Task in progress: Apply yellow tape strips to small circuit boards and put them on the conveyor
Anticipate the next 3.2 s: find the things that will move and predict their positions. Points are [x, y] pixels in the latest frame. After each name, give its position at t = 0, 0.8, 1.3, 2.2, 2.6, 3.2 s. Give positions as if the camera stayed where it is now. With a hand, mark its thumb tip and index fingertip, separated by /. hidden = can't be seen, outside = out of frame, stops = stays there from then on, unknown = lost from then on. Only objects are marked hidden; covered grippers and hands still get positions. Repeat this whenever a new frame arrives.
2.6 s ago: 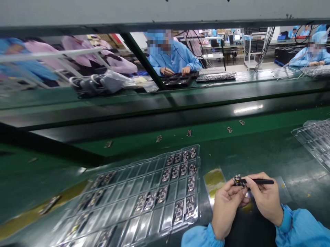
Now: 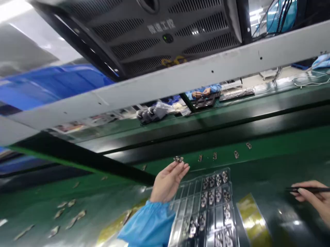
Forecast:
black tweezers: [308, 189] [294, 205] [295, 207] [296, 210] [295, 210] [298, 215]
small circuit board: [178, 159] hidden hidden [275, 218] [276, 219] [278, 220]
left hand: [182, 165]/[184, 160] outside outside [284, 220]/[283, 221] [285, 221]/[283, 223] [281, 219]/[277, 212]
right hand: [300, 190]/[294, 187] [286, 210]/[290, 209] [287, 211]/[292, 210] [287, 206]/[288, 208] [286, 208]/[288, 210] [287, 211]/[287, 214]

